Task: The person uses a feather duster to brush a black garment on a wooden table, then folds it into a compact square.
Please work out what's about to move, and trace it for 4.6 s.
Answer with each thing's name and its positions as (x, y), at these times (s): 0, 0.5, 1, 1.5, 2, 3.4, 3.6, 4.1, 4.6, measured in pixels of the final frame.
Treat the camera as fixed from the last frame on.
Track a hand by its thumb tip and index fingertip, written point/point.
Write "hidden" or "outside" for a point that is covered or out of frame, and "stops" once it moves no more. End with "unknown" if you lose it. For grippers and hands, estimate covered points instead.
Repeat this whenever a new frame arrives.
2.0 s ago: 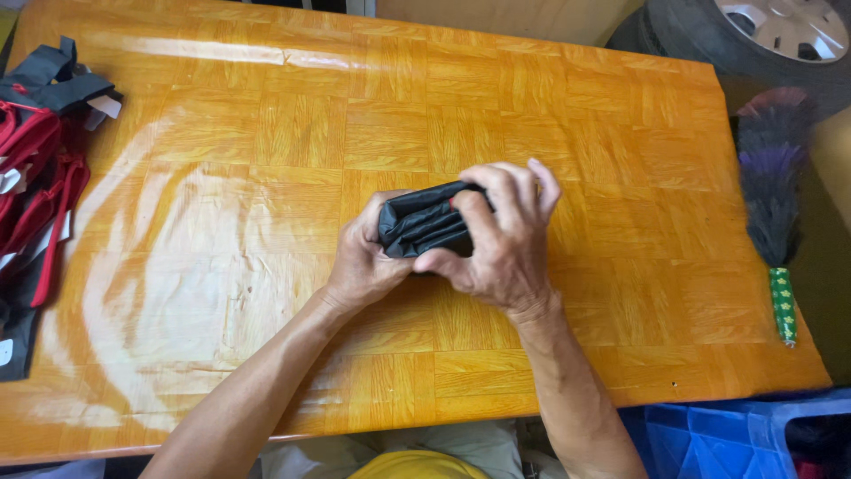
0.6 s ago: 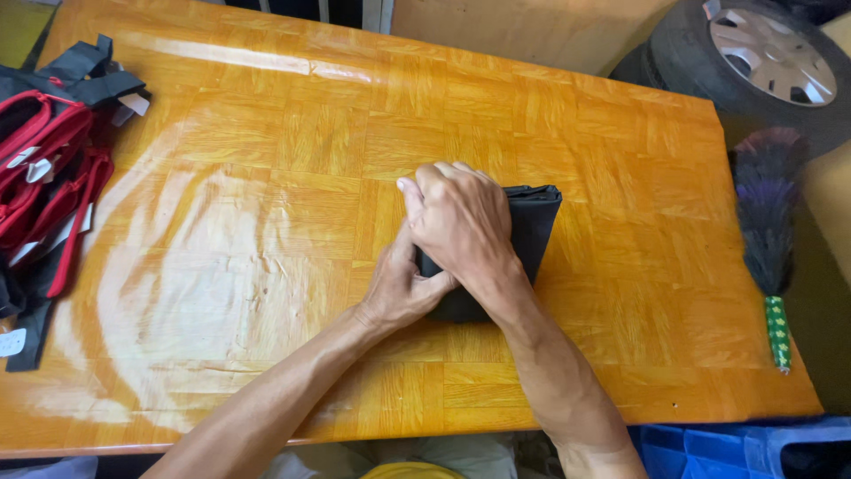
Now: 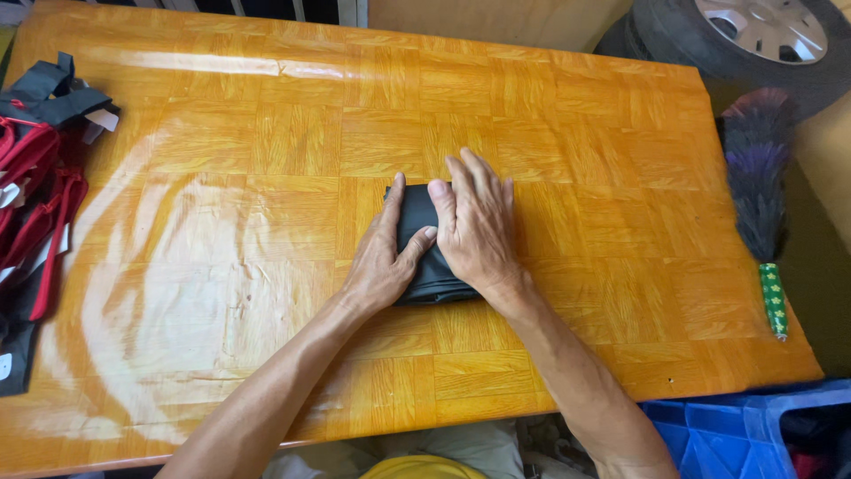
folded black garment: (436, 245) (442, 245) (436, 229) (439, 236) (458, 221) (432, 257) (431, 259) (420, 248) (427, 203)
left hand: (435, 226)/(403, 166) (435, 229)/(408, 174) (418, 225)/(383, 163) (397, 216)/(386, 178) (437, 251)/(427, 204) (410, 253)/(367, 187) (384, 239)/(391, 226) (417, 261)/(332, 188) (420, 279)/(385, 184)
right hand: (436, 182)/(449, 158) (437, 202)/(464, 176) (475, 187)/(472, 208) (406, 239)/(440, 193) (445, 264)/(461, 191) (504, 217)/(490, 214) (496, 217)/(485, 217) (476, 237)/(477, 220) (416, 280)/(408, 246)

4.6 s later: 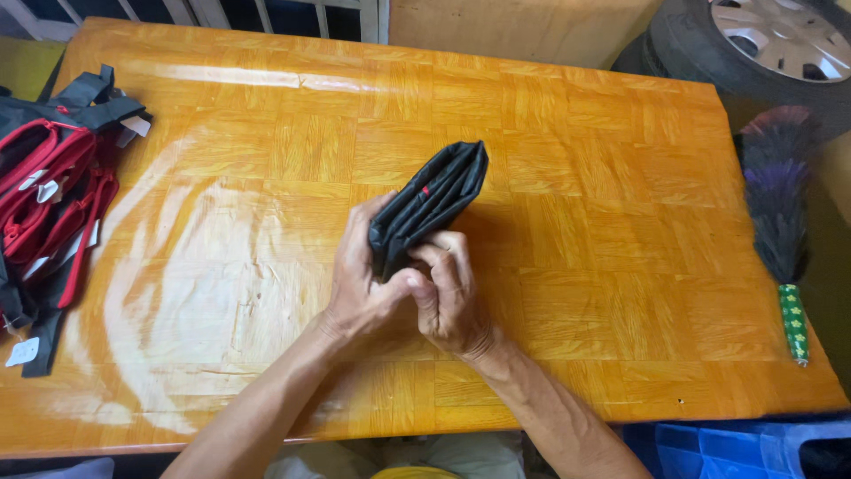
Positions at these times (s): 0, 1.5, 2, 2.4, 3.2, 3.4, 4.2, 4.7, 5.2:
folded black garment: (428, 209) (429, 246) (439, 259) (431, 258) (412, 202) (369, 176) (407, 200) (396, 199) (448, 220)
left hand: (419, 282)/(389, 190) (407, 233)/(388, 185) (404, 219)/(403, 176) (401, 215)/(413, 189) (375, 188)/(348, 179) (323, 174)/(317, 174) (368, 190)/(344, 179) (388, 204)/(322, 157) (414, 234)/(385, 202)
right hand: (414, 283)/(409, 250) (437, 217)/(455, 172) (467, 176)/(478, 204) (415, 221)/(431, 185) (504, 204)/(502, 192) (361, 278)/(367, 255) (460, 208)/(488, 159) (460, 197)/(460, 173) (486, 196)/(518, 180)

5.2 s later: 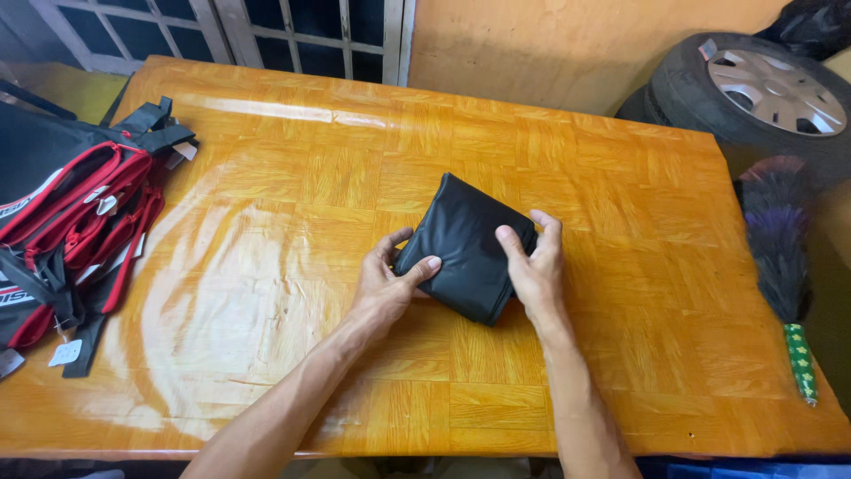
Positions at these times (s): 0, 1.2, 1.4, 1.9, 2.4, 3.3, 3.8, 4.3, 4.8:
folded black garment: (468, 247) (438, 272) (440, 271) (441, 274) (446, 256) (427, 258) (429, 281) (436, 296) (434, 304)
left hand: (438, 258)/(410, 228) (443, 254)/(365, 190) (472, 280)/(443, 223) (465, 284)/(432, 227) (413, 266)/(406, 228) (427, 279)/(403, 231) (427, 250)/(407, 191) (445, 273)/(446, 232) (418, 227)/(422, 239)
right hand: (505, 227)/(534, 213) (478, 221)/(479, 249) (465, 220)/(476, 246) (454, 208)/(464, 241) (507, 224)/(499, 221) (496, 229)/(482, 226) (454, 214)/(461, 247) (442, 249)/(446, 221) (442, 240)/(457, 245)

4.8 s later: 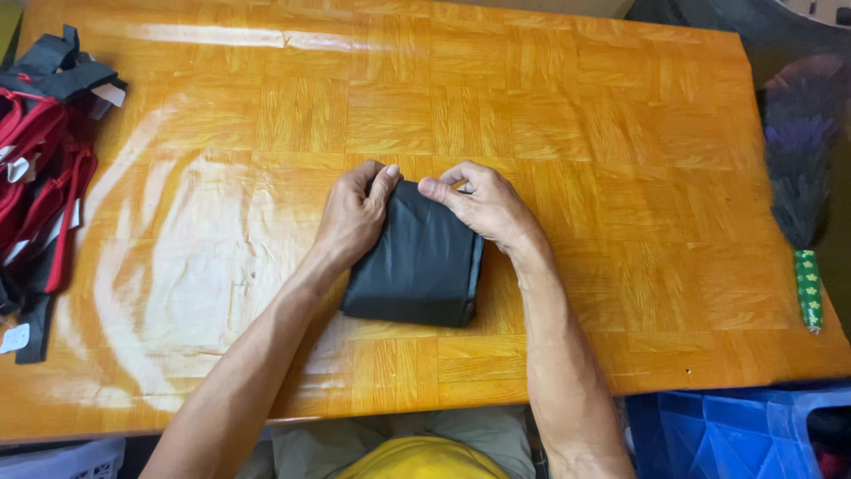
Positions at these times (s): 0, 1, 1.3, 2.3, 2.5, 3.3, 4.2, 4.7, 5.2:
folded black garment: (416, 255) (433, 239) (435, 240) (428, 242) (433, 236) (412, 226) (400, 209) (399, 223) (389, 255)
left hand: (392, 169)/(399, 183) (402, 187)/(389, 188) (410, 188)/(422, 156) (406, 187)/(418, 162) (397, 186)/(385, 147) (390, 211)/(388, 155) (397, 188)/(374, 140) (395, 189)/(371, 160) (374, 226)/(367, 207)
right hand: (419, 183)/(439, 188) (395, 203)/(406, 152) (388, 210)/(409, 158) (361, 247)/(398, 159) (364, 242)/(395, 160) (423, 181)/(438, 151) (431, 159)/(448, 161) (419, 159)/(427, 173) (388, 181)/(403, 195)

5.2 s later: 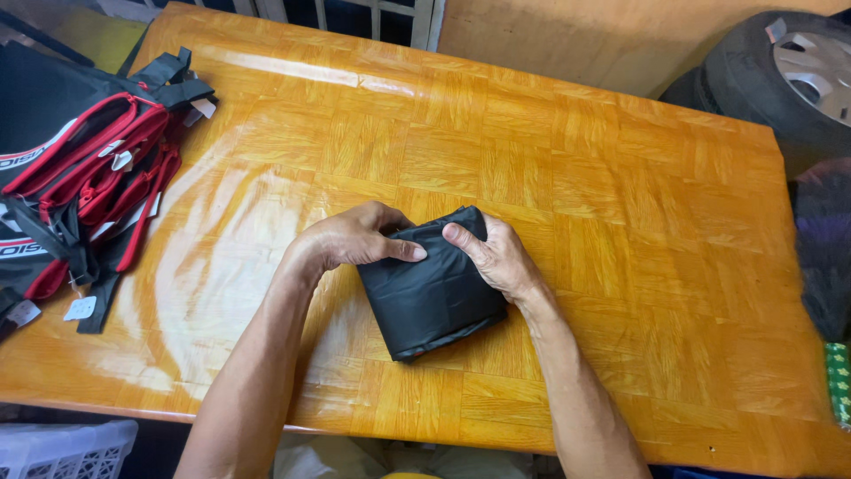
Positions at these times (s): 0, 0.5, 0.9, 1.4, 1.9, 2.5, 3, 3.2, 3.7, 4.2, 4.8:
folded black garment: (431, 286) (434, 288) (430, 285) (439, 272) (452, 202) (468, 219) (465, 218) (466, 219) (463, 222) (464, 222) (467, 249)
left hand: (423, 256)/(415, 238) (444, 241)/(431, 244) (436, 242)/(429, 240) (432, 253)/(422, 197) (435, 204)/(425, 208) (450, 245)/(440, 190) (446, 230)/(439, 197) (448, 229)/(440, 199) (448, 233)/(442, 203) (440, 226)/(435, 208) (442, 219)/(422, 156)
right hand: (443, 217)/(453, 233) (449, 211)/(454, 240) (445, 227)/(440, 231) (454, 229)/(471, 214) (407, 267)/(421, 216) (474, 246)/(535, 178) (470, 237)/(531, 187) (471, 231)/(528, 193) (428, 220)/(441, 202) (408, 221)/(415, 212) (461, 194)/(490, 193)

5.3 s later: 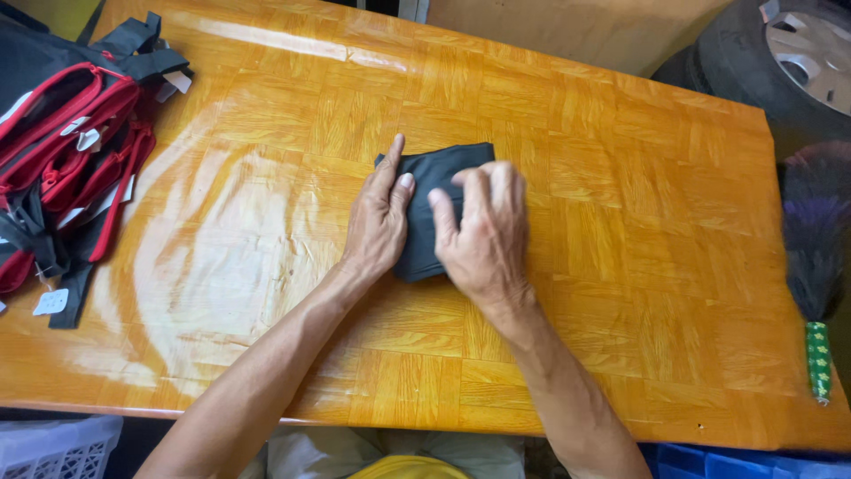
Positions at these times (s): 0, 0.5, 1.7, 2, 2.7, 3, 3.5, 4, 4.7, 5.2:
folded black garment: (439, 210) (452, 174) (414, 202) (413, 205) (449, 225) (545, 273) (551, 262) (547, 256) (538, 243) (550, 239)
black pouch with red zipper: (33, 69) (33, 69) (33, 69) outside (171, 123) (416, 218) (456, 207) (480, 140) (417, 148) (461, 134)
left hand: (409, 173)/(404, 129) (425, 189)/(430, 158) (392, 163)/(329, 139) (61, 82)/(77, 52) (284, 56)/(301, 58) (468, 188)/(489, 188) (500, 199)/(517, 199) (521, 180)/(543, 170) (490, 177)/(522, 175) (504, 186)/(548, 176)
right hand: (435, 193)/(455, 183) (420, 237)/(448, 172) (445, 156)/(454, 181) (445, 159)/(452, 181) (480, 166)/(481, 186) (551, 208)/(553, 216) (567, 208)/(561, 202) (546, 216)/(586, 199) (539, 226)/(568, 191) (538, 222)/(567, 191)

